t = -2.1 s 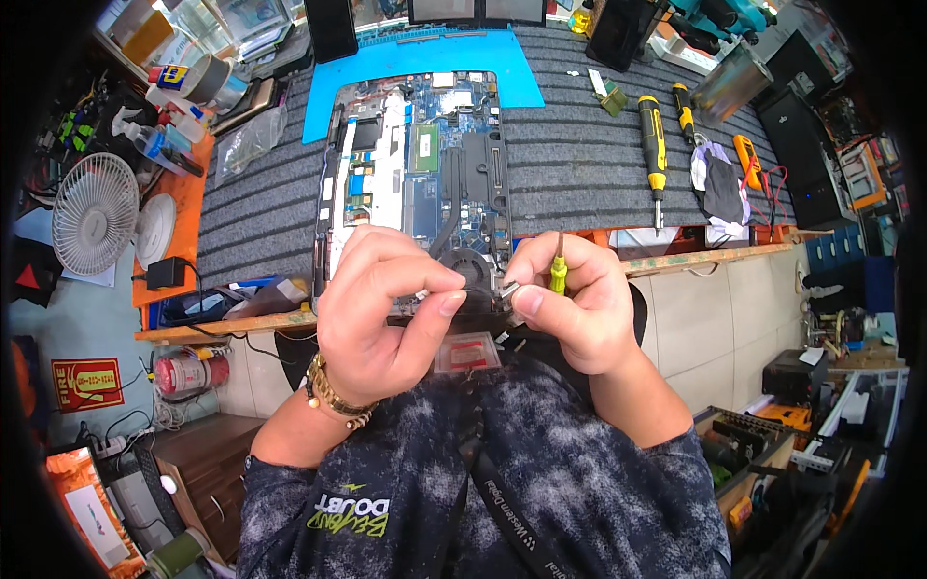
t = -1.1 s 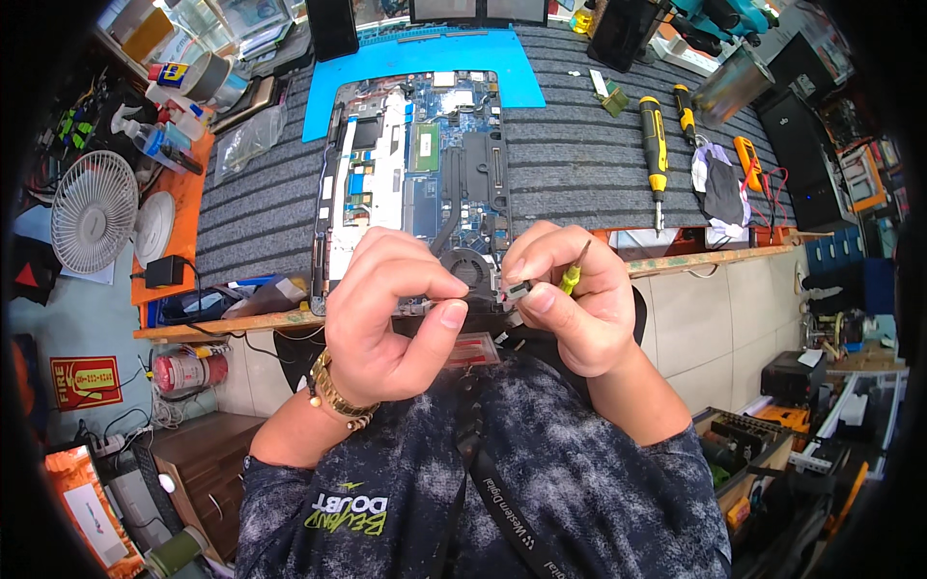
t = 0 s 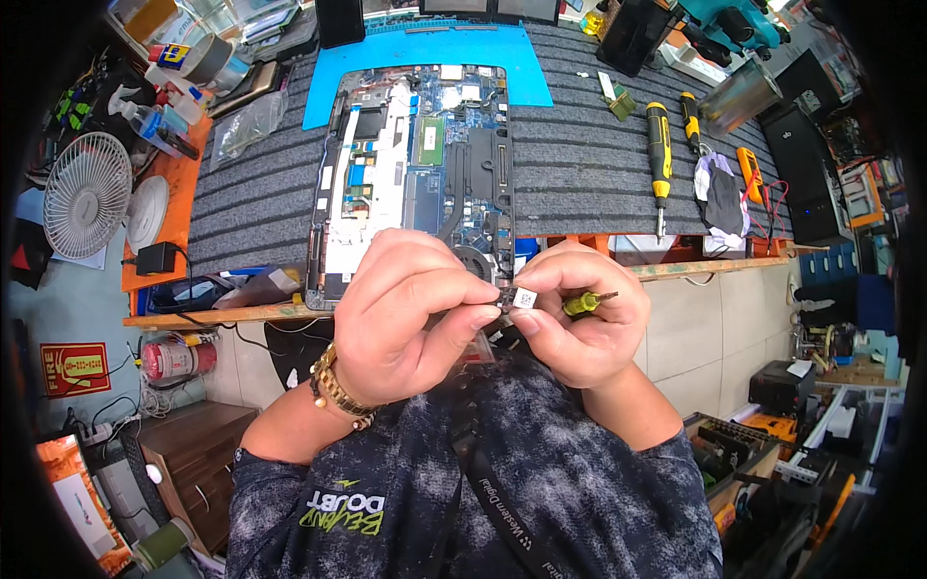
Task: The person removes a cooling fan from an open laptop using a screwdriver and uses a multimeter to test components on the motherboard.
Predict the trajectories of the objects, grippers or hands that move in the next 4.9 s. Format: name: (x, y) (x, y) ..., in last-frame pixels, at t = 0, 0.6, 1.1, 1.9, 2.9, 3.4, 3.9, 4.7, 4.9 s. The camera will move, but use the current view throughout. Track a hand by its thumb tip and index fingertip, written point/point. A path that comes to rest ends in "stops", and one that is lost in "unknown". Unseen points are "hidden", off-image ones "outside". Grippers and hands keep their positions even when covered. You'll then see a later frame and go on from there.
small DC power jack with cable: (520, 298) (519, 297) (518, 296) (512, 292) (503, 292) (502, 283) (503, 287) (498, 282) (493, 270)
small lime-green screwdriver: (584, 304) (583, 301) (581, 300) (570, 298) (566, 289) (567, 279) (566, 297) (559, 292) (551, 282)
left hand: (493, 308)/(485, 288) (488, 303)/(483, 287) (487, 302)/(482, 286) (482, 298)/(474, 293) (475, 287)/(469, 293) (470, 284)/(468, 290) (465, 278)/(474, 274) (468, 272)/(471, 270) (461, 265)/(462, 259)
right hand: (506, 311)/(518, 275) (503, 312)/(517, 279) (502, 313)/(516, 275) (501, 306)/(508, 281) (514, 289)/(502, 298) (519, 277)/(504, 285) (490, 302)/(496, 268) (491, 296)/(490, 267) (488, 286)/(486, 253)

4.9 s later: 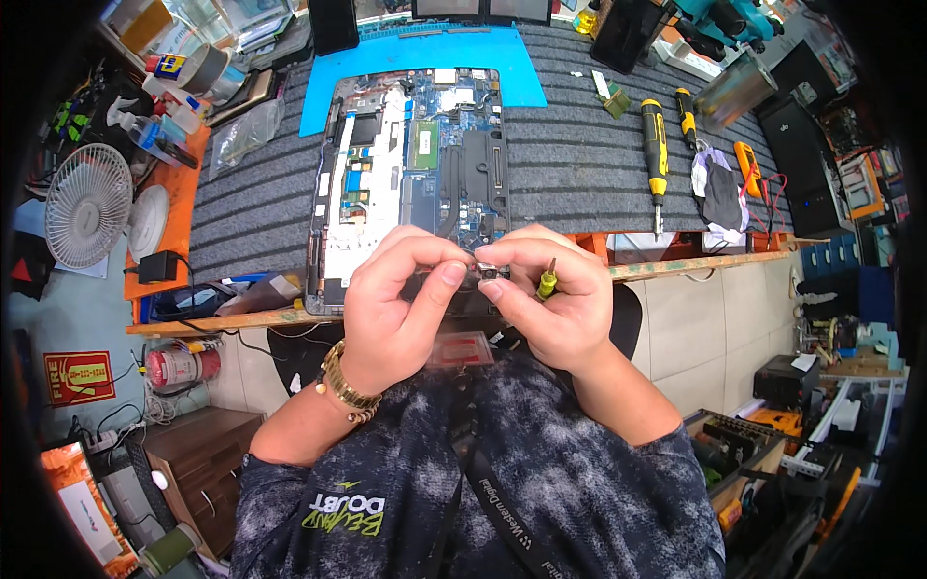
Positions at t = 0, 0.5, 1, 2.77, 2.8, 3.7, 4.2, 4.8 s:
small DC power jack with cable: (490, 272) (480, 259) (480, 259) (477, 287) (477, 287) (477, 275) (479, 277) (351, 257)
small lime-green screwdriver: (547, 282) (536, 271) (537, 272) (532, 296) (532, 296) (533, 284) (533, 284) (619, 159)
left hand: (458, 268)/(458, 262) (451, 259)/(448, 254) (453, 259)/(450, 254) (451, 289)/(450, 280) (451, 288)/(450, 280) (450, 284)/(449, 271) (452, 284)/(453, 266) (345, 262)/(348, 246)
right hand: (485, 288)/(481, 255) (481, 277)/(471, 241) (482, 276)/(473, 244) (479, 305)/(471, 275) (479, 305)/(471, 275) (483, 296)/(475, 263) (482, 292)/(476, 264) (612, 160)/(616, 145)

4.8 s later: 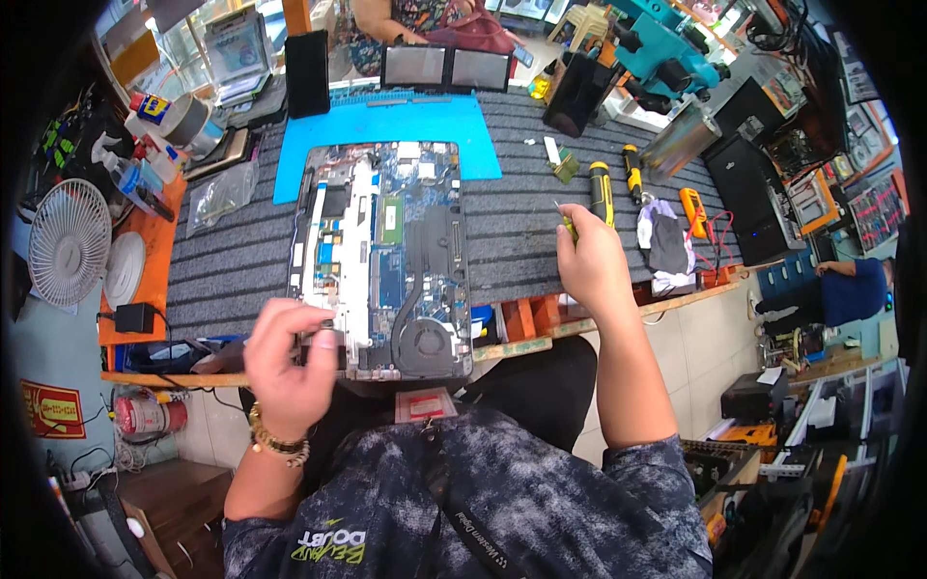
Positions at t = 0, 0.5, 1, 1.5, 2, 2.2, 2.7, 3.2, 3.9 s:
small DC power jack with cable: (327, 327) (268, 316) (279, 321) (275, 318) (268, 317) stops
small lime-green screwdriver: (568, 224) (574, 225) (581, 226) stops
black smartphone in a rugged case: (577, 94) (579, 89) (584, 83) (554, 162) (528, 252) stops
left hand: (322, 331)/(324, 317) (265, 323)/(266, 315) (276, 328)/(274, 318) (270, 325)/(269, 316) (265, 323)/(266, 314) stops
right hand: (561, 224)/(565, 210) (557, 97)/(612, 109) (557, 99)/(607, 106) (541, 195)/(581, 150) (513, 261)/(544, 205) (518, 246)/(534, 197) (562, 246)/(564, 243) (569, 257)/(556, 235) (529, 286)/(557, 220)

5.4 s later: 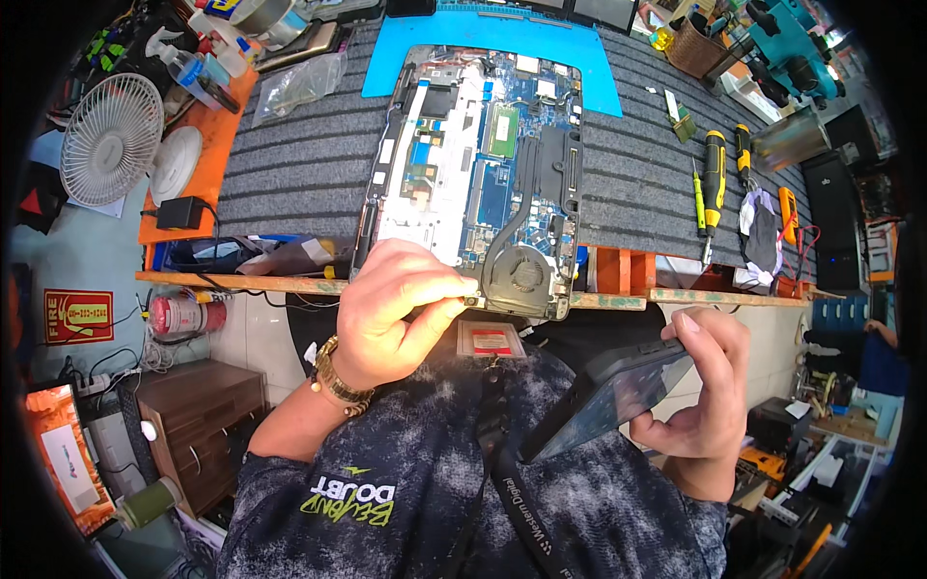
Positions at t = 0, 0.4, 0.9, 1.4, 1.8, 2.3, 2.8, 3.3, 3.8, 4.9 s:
black smartphone in a rugged case: (608, 398) (602, 401) (602, 399) (599, 399) (598, 394) (594, 392) (593, 392) (592, 390) stops
left hand: (462, 302)/(466, 284) (460, 303)/(462, 287) (455, 300)/(458, 282) (452, 300)/(460, 285) (453, 297)/(456, 279) (451, 295)/(456, 279) (450, 295)/(455, 279) (447, 296)/(452, 277) (448, 298)/(452, 277) (439, 291)/(450, 277)
right hand: (642, 395)/(674, 318) (639, 392)/(667, 320) (635, 390)/(665, 321) (635, 386)/(663, 319) (637, 384)/(663, 314) (633, 385)/(657, 315) stops

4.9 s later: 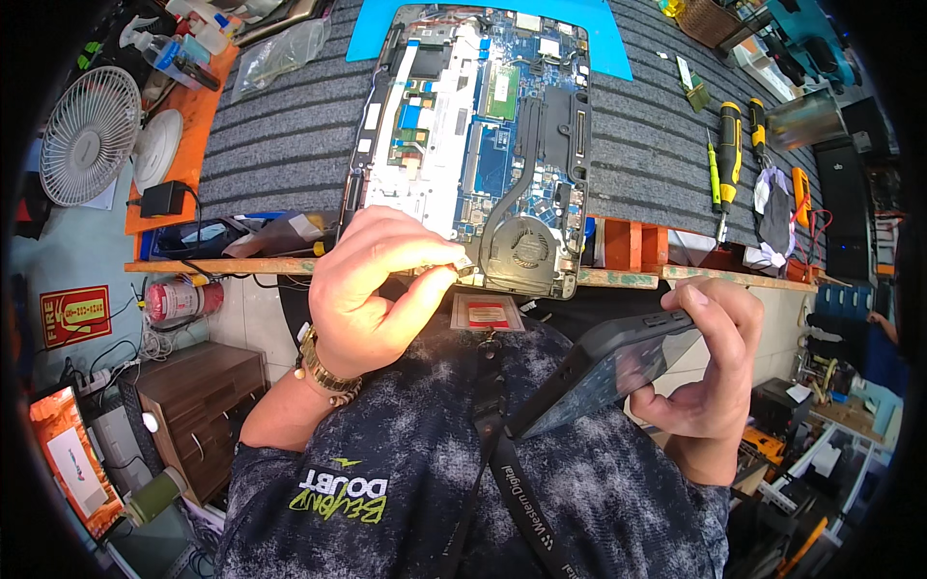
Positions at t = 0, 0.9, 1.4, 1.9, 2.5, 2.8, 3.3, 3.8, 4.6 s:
black smartphone in a rugged case: (603, 372) (603, 372) (601, 371) (598, 372) (607, 354) stops
left hand: (433, 268)/(444, 253) (431, 271)/(446, 256) (435, 271)/(444, 255) (429, 266)/(440, 254) (440, 276)/(449, 262) (443, 277)/(453, 263) (451, 274)/(456, 256) stops

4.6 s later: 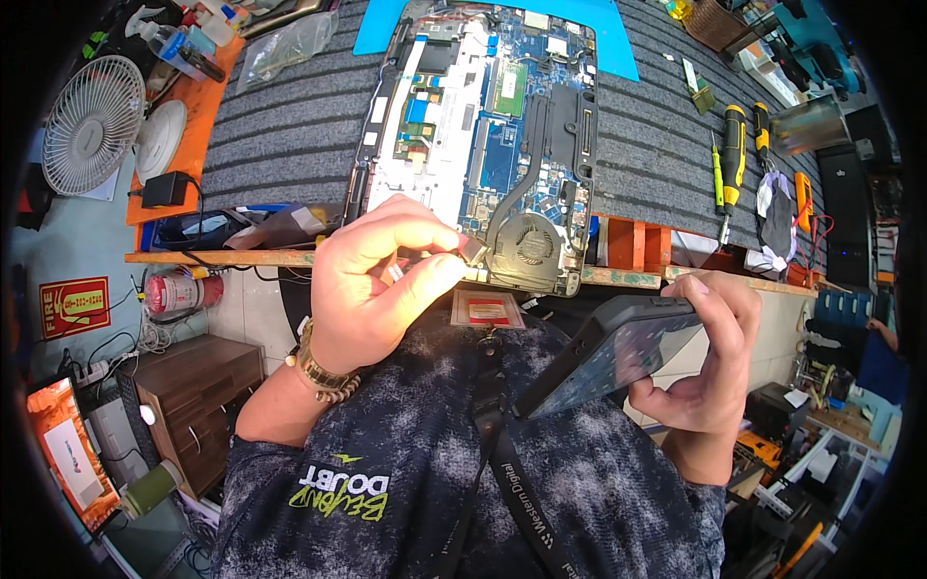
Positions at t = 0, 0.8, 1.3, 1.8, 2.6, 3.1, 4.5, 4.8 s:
small DC power jack with cable: (472, 250) (474, 246) (471, 248) (390, 214) (382, 212) (319, 189) (347, 182) (534, 266)
black smartphone in a rugged case: (608, 353) (610, 346) (613, 343) (662, 233) (681, 222) (715, 179) (728, 30) (738, 28)
left hand: (454, 266)/(455, 251) (453, 256)/(464, 246) (445, 258)/(445, 252) (380, 223)/(381, 213) (371, 221)/(372, 209) (312, 201)/(313, 190) (333, 192)/(327, 181) (475, 279)/(482, 251)
right hand: (643, 358)/(683, 280) (640, 355)/(682, 276) (642, 355)/(686, 274) (637, 309)/(687, 201) (634, 306)/(670, 199) (657, 251)/(737, 156) (698, 62)/(733, 59) (582, 272)/(555, 199)

